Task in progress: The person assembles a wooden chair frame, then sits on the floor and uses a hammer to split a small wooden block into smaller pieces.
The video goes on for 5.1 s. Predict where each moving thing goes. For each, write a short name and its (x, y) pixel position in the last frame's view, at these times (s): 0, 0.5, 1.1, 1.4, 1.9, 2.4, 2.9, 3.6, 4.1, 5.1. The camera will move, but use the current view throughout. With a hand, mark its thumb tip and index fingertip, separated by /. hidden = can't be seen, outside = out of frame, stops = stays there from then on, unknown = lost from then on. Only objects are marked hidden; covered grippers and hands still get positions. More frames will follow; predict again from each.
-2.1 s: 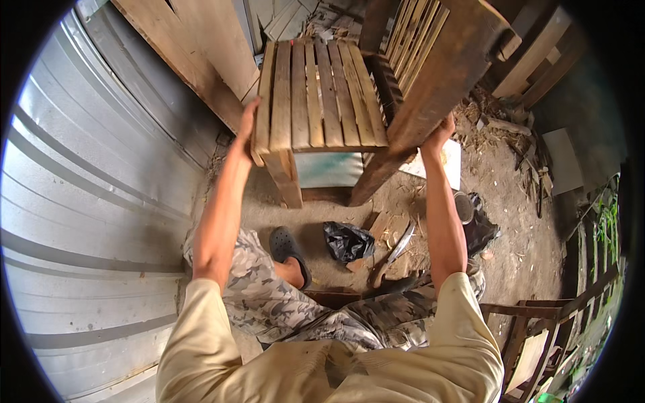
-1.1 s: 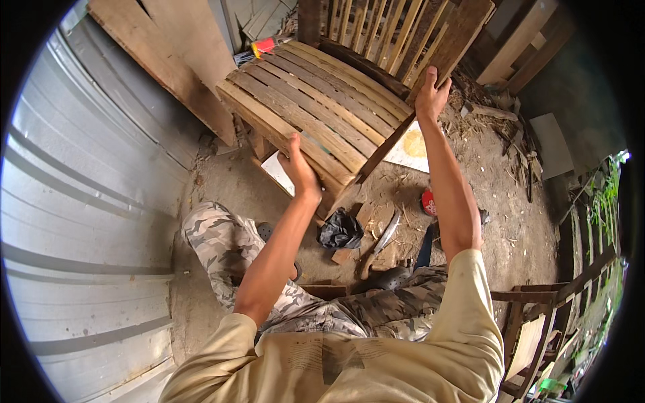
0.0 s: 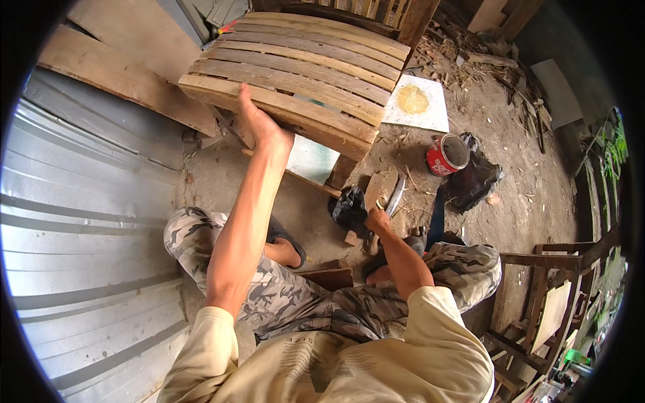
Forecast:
slatted wooden chair: (307, 76) (331, 56) (299, 71) (299, 72) (296, 83) (298, 84) (300, 85) (296, 77) (298, 66) (293, 68)
small black plastic bag: (349, 209) (370, 225) stops
left hand: (240, 84)/(260, 78) (271, 60)/(292, 61) (198, 68)/(181, 78) (202, 77)/(191, 81) (197, 113)/(188, 112) (191, 118)/(200, 114) (189, 119)/(200, 111) (197, 108)/(189, 101) (279, 71)/(255, 50) (174, 66)/(196, 71)
right hand: (369, 219)/(370, 217) (402, 174)/(408, 174) (389, 78)/(379, 82) (394, 75)/(382, 77) (399, 64)/(394, 68) (401, 67)/(393, 71) (399, 67)/(392, 71) (395, 70)/(401, 69) (358, 75)/(385, 52) (422, 73)/(395, 74)

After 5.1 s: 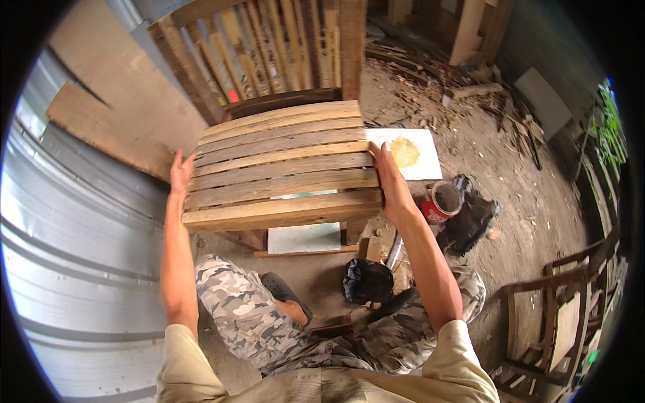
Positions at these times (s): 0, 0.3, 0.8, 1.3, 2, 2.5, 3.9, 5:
slatted wooden chair: (280, 151) (284, 151) (283, 148) (279, 149) (282, 142) (286, 137) (295, 150) (288, 146)
left hand: (180, 146)/(201, 149) (185, 143)/(214, 142) (199, 118)/(223, 118) (205, 125)/(215, 124) (298, 151)/(286, 129) outside (334, 91)/(323, 93) (281, 149)/(259, 111)
right hand: (387, 144)/(369, 145) (391, 145)/(382, 143) (391, 147)/(387, 141) (382, 152)/(381, 144) (362, 167)/(375, 146) (354, 169)/(367, 146) (356, 167)/(369, 145) (352, 170)/(362, 163)

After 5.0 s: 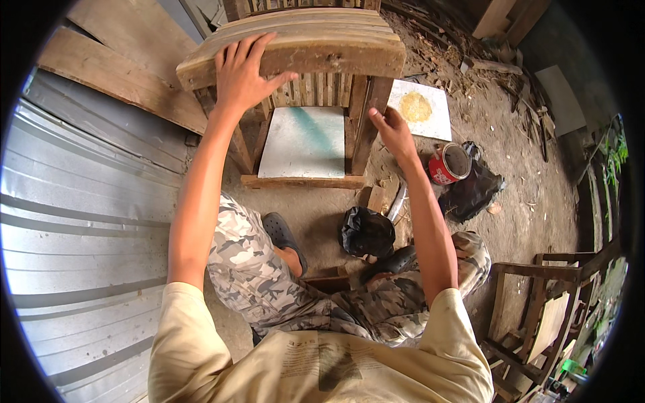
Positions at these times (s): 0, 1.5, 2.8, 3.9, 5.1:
slatted wooden chair: (302, 76) (306, 75) (312, 65) (307, 65) (316, 48)
left hand: (295, 77)/(275, 34) (286, 112)/(281, 110) (333, 136)/(324, 136) (335, 155)/(332, 124) (277, 50)/(262, 49)
right hand: (371, 111)/(380, 107) (360, 145)/(379, 132) (362, 135)/(381, 122) (353, 123)/(370, 114) (363, 59)/(373, 75)

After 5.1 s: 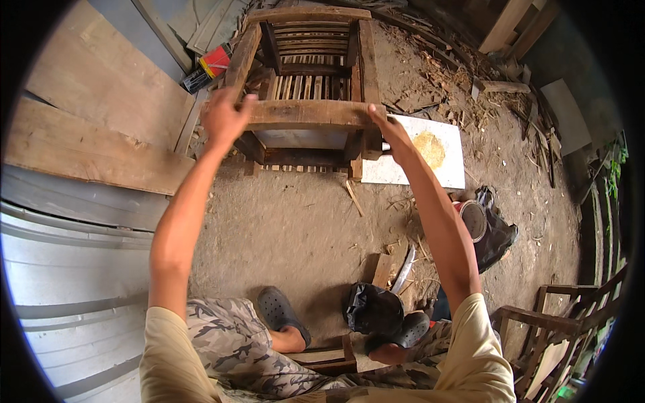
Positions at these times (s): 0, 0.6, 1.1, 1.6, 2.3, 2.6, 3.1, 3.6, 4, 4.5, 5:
slatted wooden chair: (307, 89) (303, 121) (297, 160) (287, 162) (303, 176) (303, 176) (305, 170) (295, 149) (300, 150) (294, 155) (294, 166)
left hand: (255, 96)/(235, 90) (216, 153)/(229, 168) (187, 224)/(210, 229) (170, 254)/(201, 249) (296, 264)/(305, 272) (291, 254)/(297, 260) (360, 228)/(347, 203) (286, 189)/(258, 189) (301, 214)/(271, 182) (295, 234)/(269, 218) (298, 261)/(271, 240)
right hand: (370, 106)/(380, 120) (391, 151)/(381, 157) (406, 216)/(387, 214) (392, 214)/(405, 211) (425, 264)/(420, 267) (422, 277)/(418, 279) (434, 287)/(431, 288) (381, 202)/(387, 204) (370, 186)/(379, 192) (376, 216)/(385, 204) (374, 244)/(385, 230)

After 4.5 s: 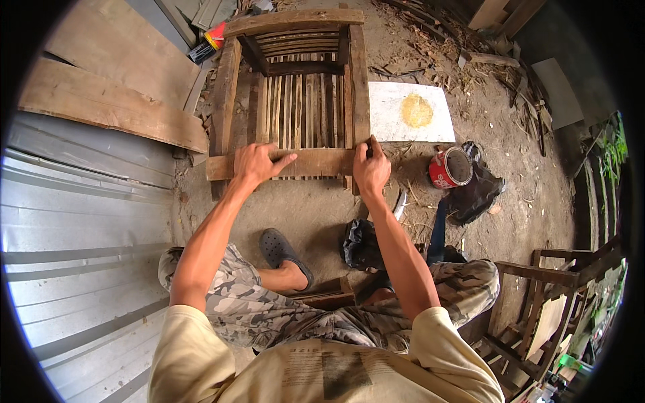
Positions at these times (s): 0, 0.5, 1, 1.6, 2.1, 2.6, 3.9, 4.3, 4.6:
white board with yellow patch: (410, 112) (410, 112) (410, 112) (410, 112) (411, 112) (419, 112) (419, 147) (430, 152) (434, 151)
left hand: (295, 160)/(272, 153) (297, 183)/(273, 169) (295, 134)/(273, 138) (284, 137)/(271, 145) (285, 139)/(271, 147) (282, 140)/(269, 149) (279, 125)/(263, 128) stops
right hand: (365, 144)/(373, 138) (365, 169)/(374, 160) (364, 127)/(370, 126) (387, 148)/(384, 151) (397, 134)/(392, 146) (421, 127)/(424, 132) (424, 168)/(428, 169) (445, 179)/(445, 175) (453, 186)/(454, 184)

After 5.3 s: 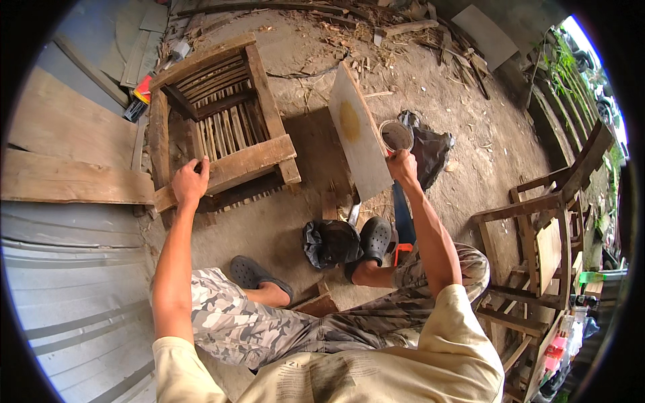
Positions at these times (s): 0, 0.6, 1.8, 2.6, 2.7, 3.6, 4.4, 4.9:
slatted wooden chair: (220, 126) (220, 127) (233, 126) (232, 123) (238, 124) (232, 125) (214, 128) (225, 134)
white board with yellow patch: (358, 131) (363, 131) (408, 129) (478, 141) (472, 160) (451, 127) (396, 154) (402, 156)
left hand: (207, 158)/(195, 160) (294, 142)/(276, 125) (303, 141)/(289, 129) (297, 143)/(282, 132) (300, 144)/(286, 132) (298, 143)/(283, 132) (295, 148)/(275, 129) (229, 160)/(208, 150)
right hand: (392, 156)/(394, 159) (375, 164)/(390, 157) (444, 123)/(444, 124) (496, 150)/(495, 152) (487, 174)/(488, 174) (499, 144)/(490, 145) (432, 197)/(428, 202) (383, 184)/(390, 187)

